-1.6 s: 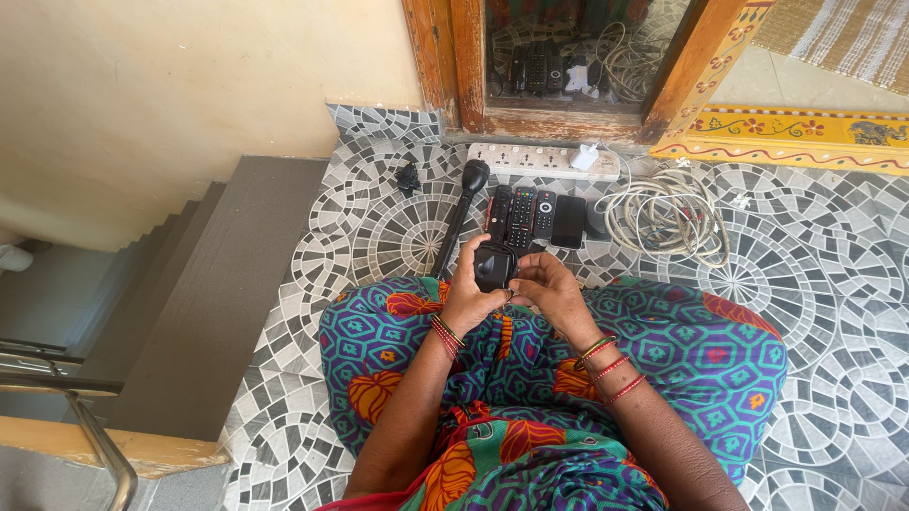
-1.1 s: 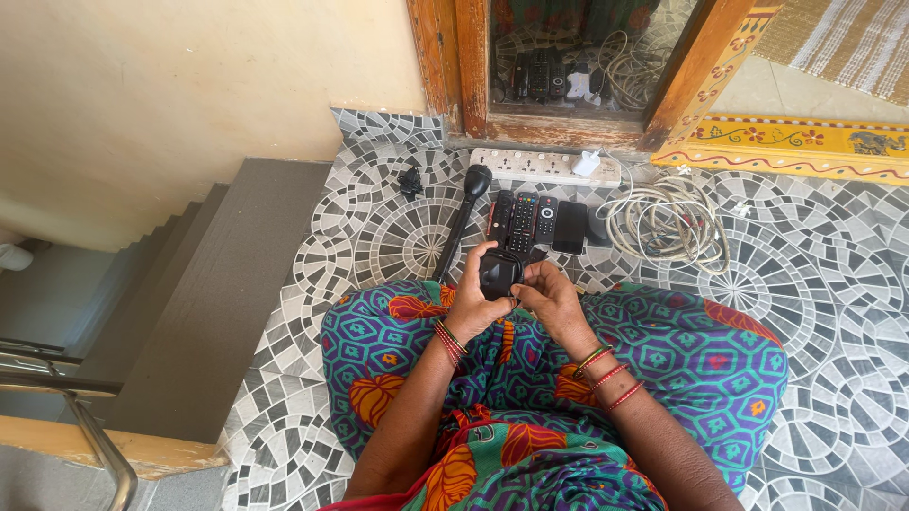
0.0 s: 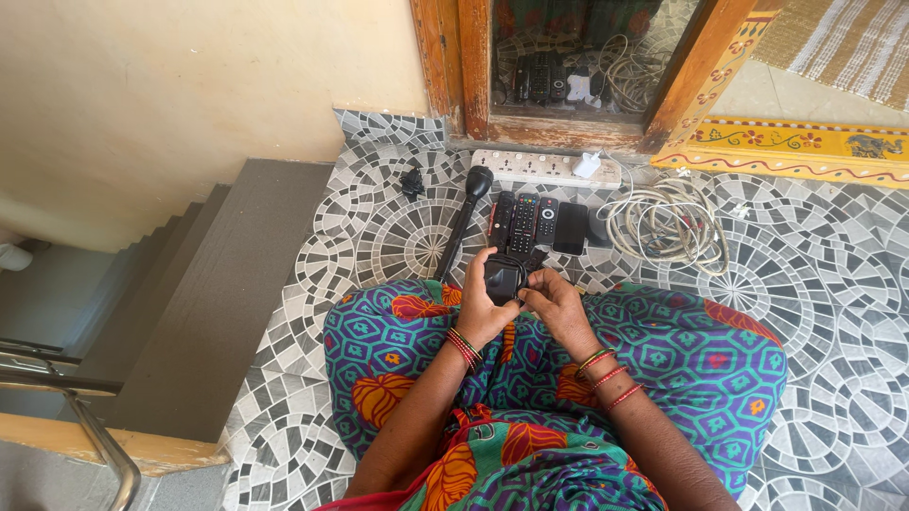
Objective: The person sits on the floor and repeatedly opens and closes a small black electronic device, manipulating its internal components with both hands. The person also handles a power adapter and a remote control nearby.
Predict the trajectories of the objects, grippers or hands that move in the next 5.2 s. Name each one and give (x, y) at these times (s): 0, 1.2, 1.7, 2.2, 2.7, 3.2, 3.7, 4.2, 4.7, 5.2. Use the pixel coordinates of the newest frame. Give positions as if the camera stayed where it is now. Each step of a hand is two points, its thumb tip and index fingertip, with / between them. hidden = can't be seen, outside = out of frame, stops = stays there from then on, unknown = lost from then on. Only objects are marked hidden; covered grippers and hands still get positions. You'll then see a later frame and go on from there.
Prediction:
black power adapter with wrapped cord: (503, 278) (505, 278) (500, 275) (507, 272) (499, 274) (502, 275) (498, 275) (501, 275) (493, 257) (473, 188)
left hand: (519, 299)/(494, 246) (519, 292)/(499, 246) (510, 294)/(493, 242) (519, 293)/(499, 236) (505, 297)/(498, 241) (511, 293)/(485, 237) (506, 294)/(491, 240) (508, 290)/(487, 238) (519, 270)/(485, 232) (485, 182)/(461, 167)
right hand: (523, 292)/(527, 285) (519, 291)/(526, 289) (521, 292)/(517, 281) (526, 291)/(530, 282) (518, 295)/(518, 287) (518, 289)/(524, 283) (519, 289)/(523, 285) (515, 293)/(520, 286) (514, 274)/(520, 270) (498, 218)/(506, 207)

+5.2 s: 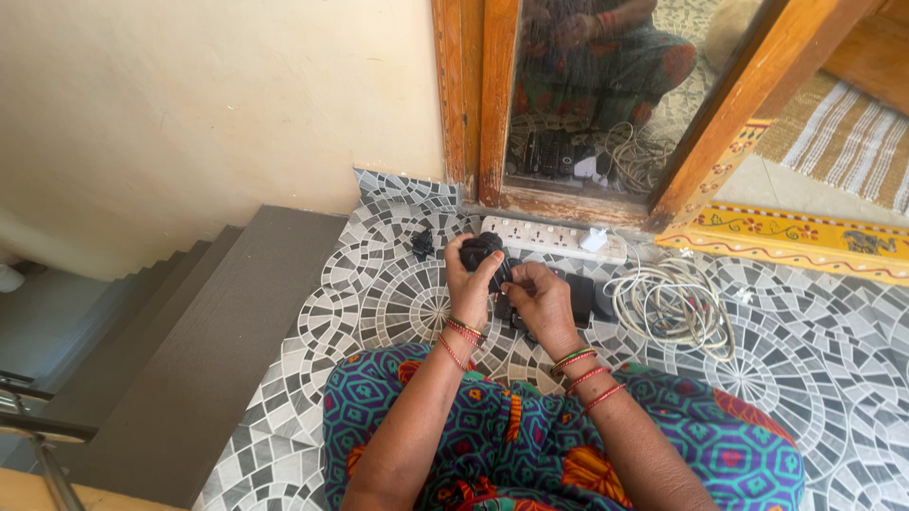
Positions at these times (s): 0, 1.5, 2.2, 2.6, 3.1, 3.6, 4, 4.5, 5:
left hand: (498, 254)/(473, 236) (469, 250)/(456, 254) (467, 253)/(468, 254) (483, 254)/(471, 240) (479, 250)/(467, 239) stops
right hand: (507, 288)/(516, 278) (489, 273)/(495, 253) (500, 271)/(507, 257) (506, 268)/(512, 255) (491, 267)/(503, 251) (491, 265)/(500, 253) (498, 268)/(502, 252) (501, 271)/(505, 253) (497, 267)/(498, 245)

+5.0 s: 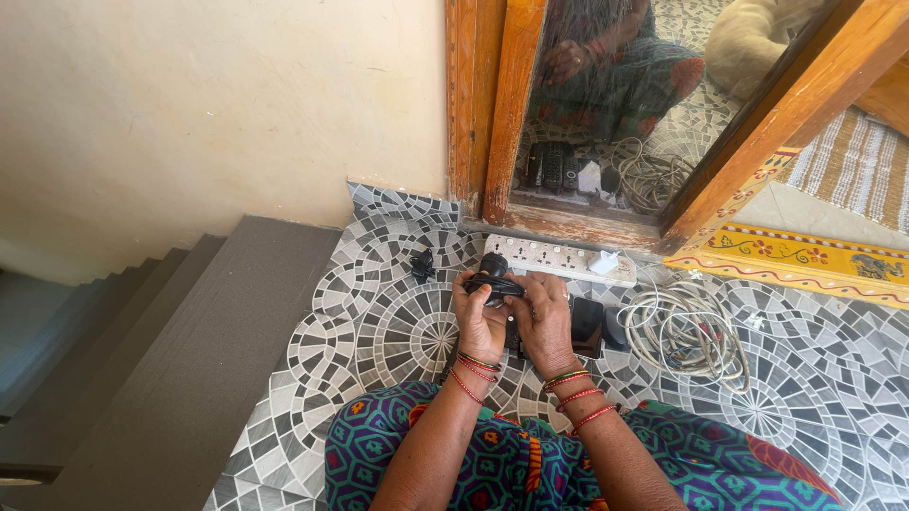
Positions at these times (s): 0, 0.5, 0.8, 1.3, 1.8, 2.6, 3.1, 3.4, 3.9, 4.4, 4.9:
black power adapter with wrapped cord: (493, 288) (490, 288) (490, 285) (485, 285) (496, 287) (505, 294) (507, 299) (514, 298) (531, 292) stops
left hand: (487, 286)/(472, 271) (497, 290)/(479, 272) (499, 287)/(481, 270) (500, 287)/(477, 268) (524, 299)/(489, 269) (531, 304)/(505, 275) (526, 299)/(502, 277) (529, 299)/(513, 283) (523, 295)/(518, 283) (537, 306)/(523, 279) (531, 305)/(526, 283)
right hand: (509, 301)/(512, 277) (508, 299)/(512, 281) (509, 297)/(514, 281) (510, 295)/(511, 280) (527, 290)/(519, 278) (514, 307)/(522, 290) (523, 319)/(520, 287) (530, 311)/(525, 280) (537, 301)/(544, 277) (539, 302)/(542, 277) (530, 308)/(542, 279)

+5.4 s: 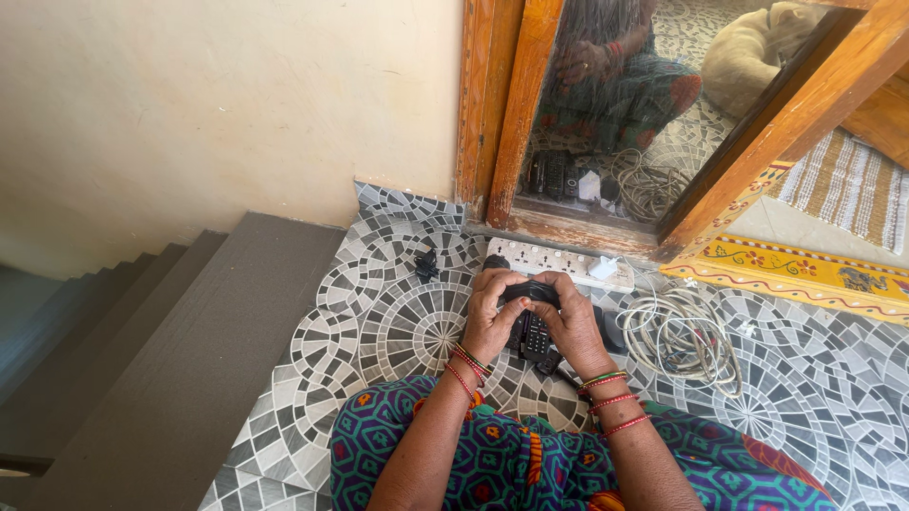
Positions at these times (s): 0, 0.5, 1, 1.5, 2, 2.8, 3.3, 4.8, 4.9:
black power adapter with wrapped cord: (530, 294) (537, 284) (526, 286) (500, 289) (492, 290) (480, 290) (482, 290) (489, 294) (489, 295)
left hand: (532, 296)/(526, 280) (532, 294)/(522, 271) (520, 290)/(510, 269) (512, 287)/(495, 274) (502, 290)/(486, 272) (504, 292)/(474, 274) (503, 290)/(473, 274) (483, 291)/(470, 285) (484, 291)/(472, 285)
right hand: (528, 301)/(538, 280) (541, 293)/(553, 273) (529, 292)/(541, 273) (510, 301)/(513, 275) (519, 307)/(525, 293) (512, 295)/(516, 283) (519, 296)/(515, 279) (506, 299)/(513, 284) (506, 299)/(515, 288)

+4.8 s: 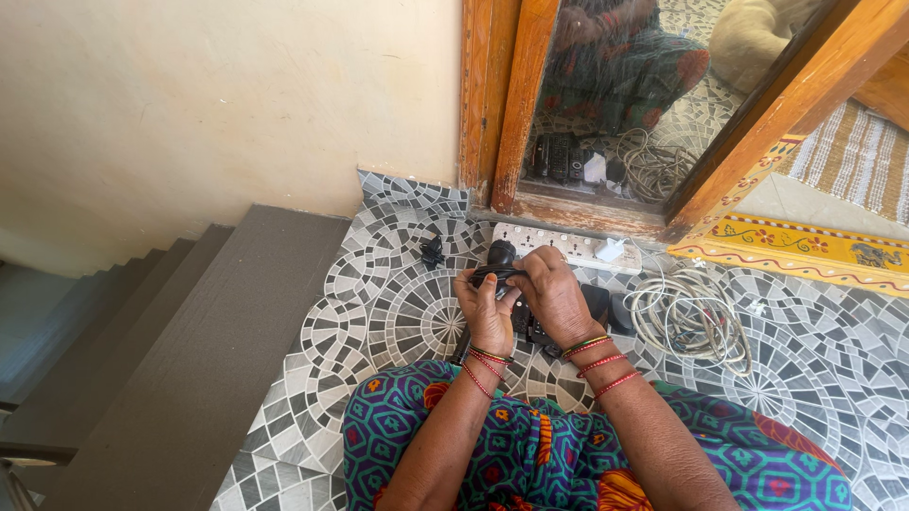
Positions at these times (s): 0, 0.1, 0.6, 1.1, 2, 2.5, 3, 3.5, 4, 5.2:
black power adapter with wrapped cord: (496, 278) (496, 280) (496, 278) (493, 280) (520, 279) (520, 290) (519, 289) (520, 289) (504, 273) (493, 280)
left hand: (490, 276)/(477, 270) (491, 276)/(479, 270) (487, 275)/(476, 270) (479, 277)/(472, 268) (508, 273)/(500, 266) (518, 295)/(523, 269) (516, 288)/(521, 263) (516, 290)/(525, 266) (521, 289)/(495, 245) (480, 270)/(482, 248)
right hand: (513, 282)/(520, 268) (514, 282)/(522, 271) (519, 286)/(521, 265) (513, 285)/(517, 270) (535, 282)/(538, 264) (530, 294)/(523, 274) (526, 296)/(524, 271) (527, 297)/(528, 275) (528, 289)/(529, 250) (504, 300)/(499, 275)

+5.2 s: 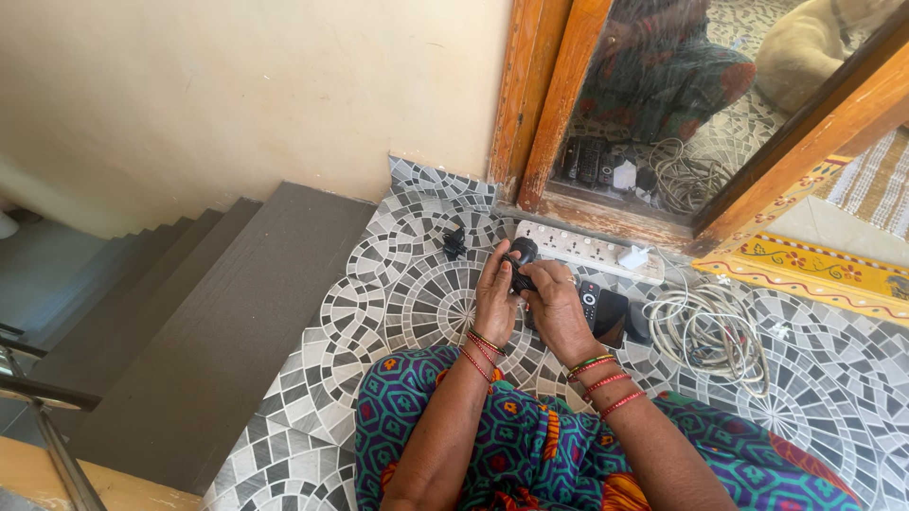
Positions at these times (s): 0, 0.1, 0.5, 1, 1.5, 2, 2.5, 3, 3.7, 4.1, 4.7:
black power adapter with wrapped cord: (517, 275) (517, 275) (518, 279) (528, 288) (528, 286) (528, 282) (511, 289) (531, 309) (538, 311) (524, 282) (537, 284)
left hand: (504, 264)/(508, 242) (504, 265)/(507, 244) (500, 268)/(500, 250) (521, 279)/(520, 257) (538, 288)/(514, 260) (520, 277)/(512, 255) (483, 271)/(503, 261) (514, 292)/(523, 287) (521, 296)/(522, 292) (519, 290)/(514, 284) (513, 284)/(522, 290)
right hand: (527, 296)/(524, 270) (526, 297)/(523, 271) (519, 298)/(520, 271) (526, 307)/(533, 284) (534, 307)/(539, 287) (528, 298)/(534, 281) (544, 300)/(551, 285) (545, 315)/(540, 310) (551, 315)/(544, 312) (536, 287)/(534, 285) (565, 254)/(546, 254)

